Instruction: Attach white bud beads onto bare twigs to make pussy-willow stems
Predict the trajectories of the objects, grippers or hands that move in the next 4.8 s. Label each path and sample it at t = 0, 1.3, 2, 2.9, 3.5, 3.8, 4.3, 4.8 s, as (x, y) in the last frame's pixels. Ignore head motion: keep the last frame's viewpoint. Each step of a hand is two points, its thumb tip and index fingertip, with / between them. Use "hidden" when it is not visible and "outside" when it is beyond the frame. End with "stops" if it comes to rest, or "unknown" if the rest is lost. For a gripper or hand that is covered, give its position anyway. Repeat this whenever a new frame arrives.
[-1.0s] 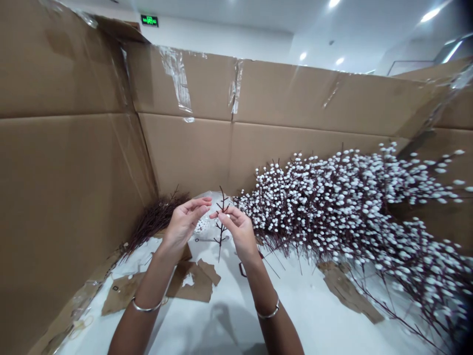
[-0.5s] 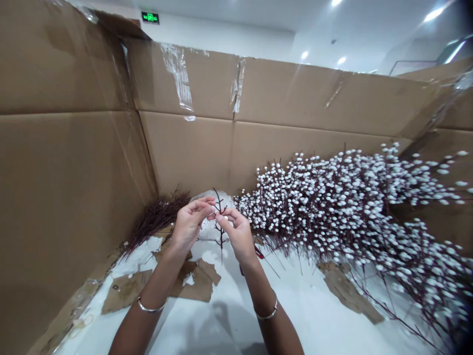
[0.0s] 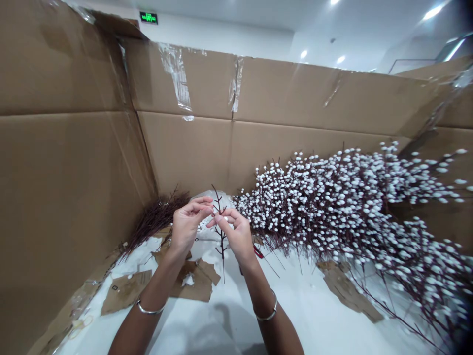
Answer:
dark brown branched twig: (222, 233) (222, 226) (222, 226) (243, 207) (235, 212) (228, 212) (220, 219) (219, 222)
left hand: (212, 209)/(210, 211) (215, 209)/(213, 211) (216, 208)/(214, 211) (207, 227)/(209, 225) (209, 225)/(206, 227) (208, 212)/(207, 210) (215, 208)/(210, 202) (214, 207)/(209, 204)
right hand: (217, 215)/(218, 219) (220, 213)/(219, 215) (219, 212)/(220, 216) (243, 203)/(236, 204) (235, 205)/(228, 207) (228, 207)/(220, 208) (217, 213)/(210, 216) (218, 213)/(210, 217)

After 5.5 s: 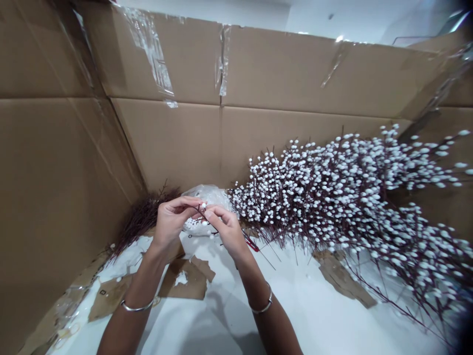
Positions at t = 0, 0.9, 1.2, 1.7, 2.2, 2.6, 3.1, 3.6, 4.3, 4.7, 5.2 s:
dark brown branched twig: (209, 221) (211, 225) (211, 225) (211, 225) (213, 224) (215, 223) (222, 222) (245, 221) (248, 218) (230, 222) (215, 221)
left hand: (201, 207)/(198, 205) (195, 210)/(198, 217) (195, 211)/(200, 218) (196, 210)/(200, 216) (200, 207)/(200, 209) (200, 204)/(199, 203) (204, 202)/(202, 200) (202, 214)/(201, 217) (211, 240)/(207, 240) (208, 207)/(210, 206) (204, 205)/(206, 201)
right hand: (207, 211)/(198, 221) (204, 213)/(205, 225) (206, 214)/(207, 226) (206, 214)/(207, 226) (209, 211)/(206, 222) (211, 209)/(203, 219) (219, 205)/(214, 215) (250, 194)/(245, 202) (252, 194)/(247, 201) (224, 202)/(216, 210) (212, 209)/(201, 217)

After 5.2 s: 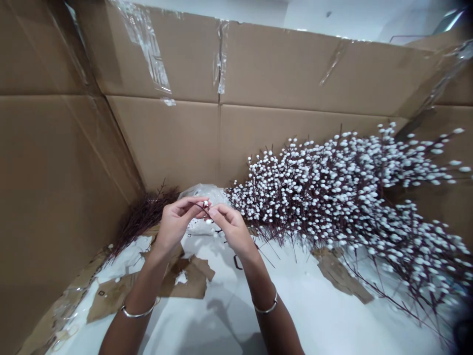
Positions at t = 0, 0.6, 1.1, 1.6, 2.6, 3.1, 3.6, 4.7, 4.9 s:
left hand: (204, 204)/(205, 200) (204, 205)/(206, 203) (204, 205)/(207, 204) (204, 205)/(207, 204) (205, 205)/(207, 204) (196, 201)/(199, 201) (203, 215)/(200, 216) (207, 205)/(205, 203) (207, 205)/(204, 206)
right hand: (211, 208)/(200, 216) (211, 209)/(201, 219) (211, 209)/(201, 219) (210, 209)/(202, 220) (210, 208)/(200, 217) (208, 207)/(199, 215) (215, 203)/(206, 210) (215, 207)/(210, 215) (214, 207)/(211, 217)

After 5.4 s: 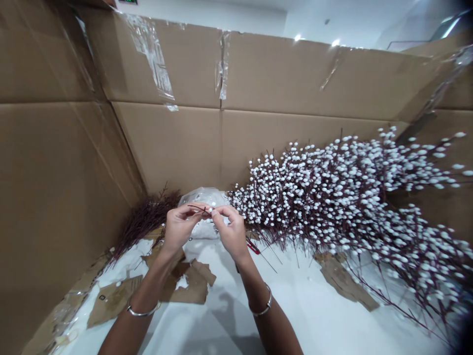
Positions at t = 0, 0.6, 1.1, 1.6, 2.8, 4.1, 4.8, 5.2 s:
dark brown branched twig: (217, 219) (220, 218) (218, 231) (220, 230) (225, 244) (230, 247) stops
white bud bead: hidden hidden hidden hidden (208, 207) (213, 209) (218, 210) (211, 207)
left hand: (207, 212)/(207, 211) (207, 210)/(207, 209) (208, 212)/(210, 213) (196, 224)/(195, 224) (210, 210)/(206, 206) (213, 211)/(212, 206) (218, 213)/(218, 208) (212, 208)/(211, 204)
right hand: (214, 210)/(210, 220) (217, 208)/(211, 214) (213, 210)/(209, 209) (220, 206)/(212, 207) (219, 209)/(213, 214) (221, 209)/(217, 216) (230, 205)/(225, 212) (221, 208)/(217, 215)

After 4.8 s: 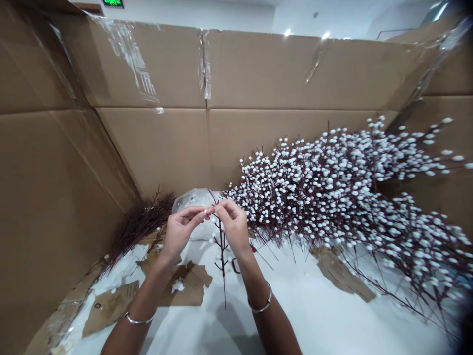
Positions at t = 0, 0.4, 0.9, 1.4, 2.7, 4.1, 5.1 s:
dark brown branched twig: (222, 247) (218, 247) (215, 246) (215, 246) (208, 251) (206, 257) (207, 250)
white bud bead: (206, 211) (199, 208) (199, 210) hidden (189, 222) (187, 228) (188, 221)
left hand: (206, 214)/(207, 209) (199, 210)/(199, 206) (198, 212)/(200, 209) (198, 212)/(201, 210) (193, 211)/(191, 212) (194, 224)/(189, 220) (183, 212)/(186, 210)
right hand: (217, 205)/(212, 213) (208, 209)/(204, 216) (206, 211)/(202, 217) (205, 211)/(201, 216) (193, 222)/(192, 233) (190, 227)/(189, 236) (194, 218)/(188, 225)

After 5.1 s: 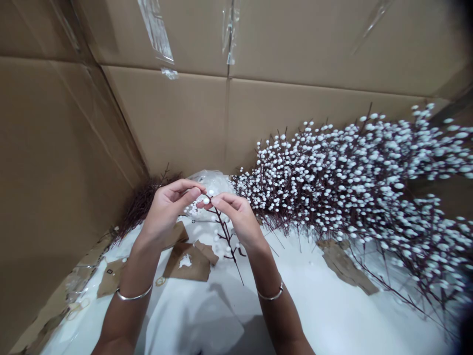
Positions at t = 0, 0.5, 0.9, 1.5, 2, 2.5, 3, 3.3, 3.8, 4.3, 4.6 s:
dark brown branched twig: (225, 232) (195, 215) (197, 222) (199, 210) (211, 203) (250, 206) (271, 198) (269, 197) (257, 201) (248, 210) (243, 210)
white bud bead: (205, 200) (181, 190) (180, 188) (184, 187) (192, 182) (258, 157) (277, 158) (275, 158) (254, 163) (244, 165) (238, 167)
left hand: (201, 191)/(203, 189) (180, 178)/(182, 176) (177, 176)/(178, 174) (176, 176)/(178, 174) (187, 181)/(186, 181) (225, 209)/(225, 214) (226, 200)/(225, 203) (209, 201)/(210, 201) (199, 206)/(202, 205) (203, 201)/(202, 202) (214, 187)/(213, 182)
right hand: (213, 197)/(206, 205) (197, 213)/(195, 210) (195, 221)/(195, 219) (201, 210)/(199, 200) (203, 202)/(202, 201) (252, 182)/(250, 182) (272, 181)/(268, 181) (270, 180)/(267, 181) (254, 182)/(249, 187) (245, 184)/(243, 194) (239, 185)/(241, 195)

